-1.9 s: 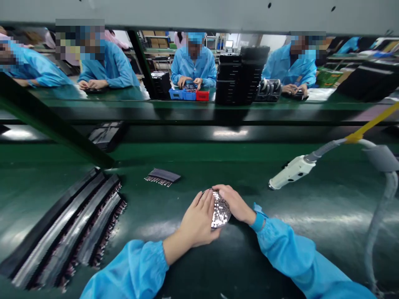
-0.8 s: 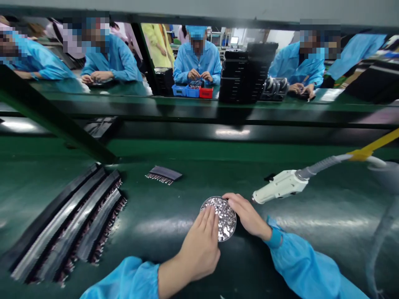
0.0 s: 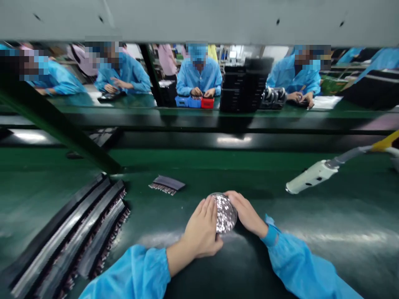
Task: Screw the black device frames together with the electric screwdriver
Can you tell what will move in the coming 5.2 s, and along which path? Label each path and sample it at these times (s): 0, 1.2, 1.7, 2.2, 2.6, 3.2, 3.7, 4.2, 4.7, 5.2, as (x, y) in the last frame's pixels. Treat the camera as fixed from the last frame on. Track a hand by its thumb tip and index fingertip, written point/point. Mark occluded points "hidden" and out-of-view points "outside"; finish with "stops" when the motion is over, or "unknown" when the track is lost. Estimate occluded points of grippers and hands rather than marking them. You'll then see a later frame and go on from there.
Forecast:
round metal screw tray: (220, 213) hidden (224, 222) (225, 231) (225, 230) (221, 222) (221, 223) (223, 223) (226, 232) (226, 232)

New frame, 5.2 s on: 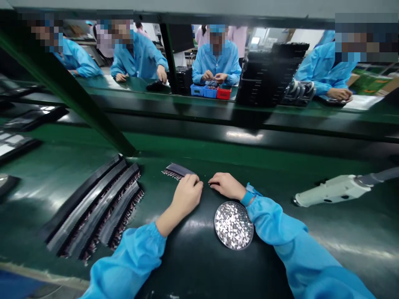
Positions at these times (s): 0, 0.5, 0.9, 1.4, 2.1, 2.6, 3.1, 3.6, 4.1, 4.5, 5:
round metal screw tray: (234, 225) (234, 225) (234, 225) (234, 225) (234, 225) (234, 222) (240, 219) (234, 229) (245, 230) stops
short black strip of components: (178, 172) (178, 172) (178, 172) (178, 172) (178, 172) (178, 172) (178, 172) (175, 170) (177, 186) (182, 187) (182, 187)
left hand: (203, 187)/(204, 189) (199, 179)/(201, 183) (223, 206)/(225, 211) (204, 177)/(206, 179) (214, 183)/(215, 187) (219, 201)/(229, 209) (205, 187)/(213, 191) (204, 184)/(200, 168) (195, 186)/(192, 176) (168, 164)/(165, 161) (184, 167)/(181, 164)
right hand: (210, 186)/(206, 186) (216, 184)/(215, 188) (236, 203)/(231, 208) (241, 204)/(238, 200) (270, 250)/(263, 238) (247, 246)/(248, 215) (232, 238)/(240, 202) (234, 240)/(239, 206) (241, 242)/(249, 212) stops

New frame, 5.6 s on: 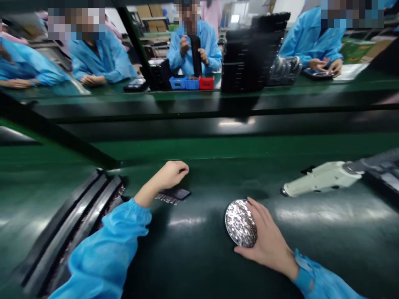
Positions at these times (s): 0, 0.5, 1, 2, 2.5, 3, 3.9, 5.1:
round metal screw tray: (242, 223) (242, 220) (242, 220) (243, 223) (247, 224) (246, 226) (249, 227) (245, 230)
short black strip of components: (173, 195) (173, 195) (173, 195) (161, 184) (155, 187) (144, 186) (149, 193) (164, 191)
left hand: (191, 173)/(191, 178) (241, 215)/(234, 223) (246, 223)/(242, 230) (173, 192)/(175, 181) (165, 195)/(168, 184) (158, 189)/(161, 179) (157, 204)/(163, 197) (221, 204)/(231, 196)
right hand: (239, 242)/(245, 205) (234, 247)/(245, 202) (234, 247)/(246, 202) (239, 241)/(247, 204) (242, 244)/(250, 204) (242, 241)/(250, 205) (245, 241)/(251, 205) (252, 266)/(240, 203)

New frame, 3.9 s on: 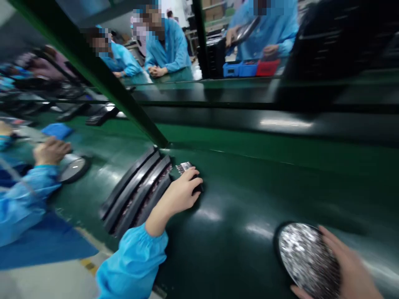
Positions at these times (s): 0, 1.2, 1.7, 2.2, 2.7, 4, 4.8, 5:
round metal screw tray: (309, 259) (315, 268) (314, 258) (319, 269) (329, 266) (317, 264) (368, 241) (370, 235)
short black strip of components: (189, 177) (202, 179) stops
left hand: (194, 189)/(200, 184) (270, 215)/(281, 208) unknown
right hand: (291, 269)/(315, 231) outside/(299, 222) (294, 294)/(282, 208) (296, 298)/(280, 219) outside/(309, 226) outside outside outside

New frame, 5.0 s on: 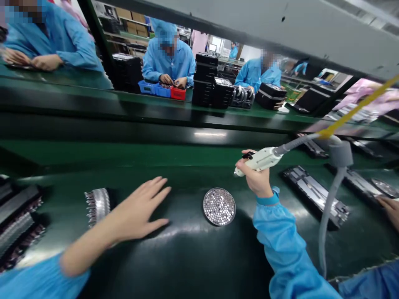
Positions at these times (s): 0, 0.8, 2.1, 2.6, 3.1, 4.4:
white electric screwdriver: (259, 161) (266, 155) (241, 164) (242, 165) (243, 166) (232, 164)
short black strip of components: (98, 208) (146, 188) (153, 196) stops
left hand: (166, 220)/(171, 190) (168, 203)/(168, 187) (205, 215)/(207, 208) unknown
right hand: (239, 162)/(243, 153) (251, 161)/(255, 154) (227, 169)/(229, 160) unknown

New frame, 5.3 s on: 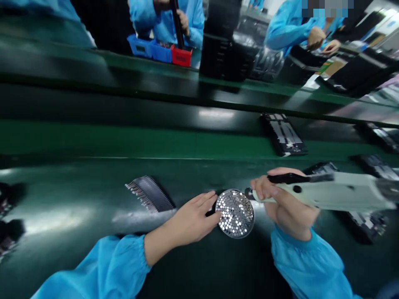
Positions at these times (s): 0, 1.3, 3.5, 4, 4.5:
white electric screwdriver: (321, 192) hidden (365, 161) (341, 166) (328, 167)
short black strip of components: (150, 194) (74, 194) hidden (80, 193) (80, 193)
left hand: (213, 221)/(216, 215) (107, 197)/(112, 195) unknown

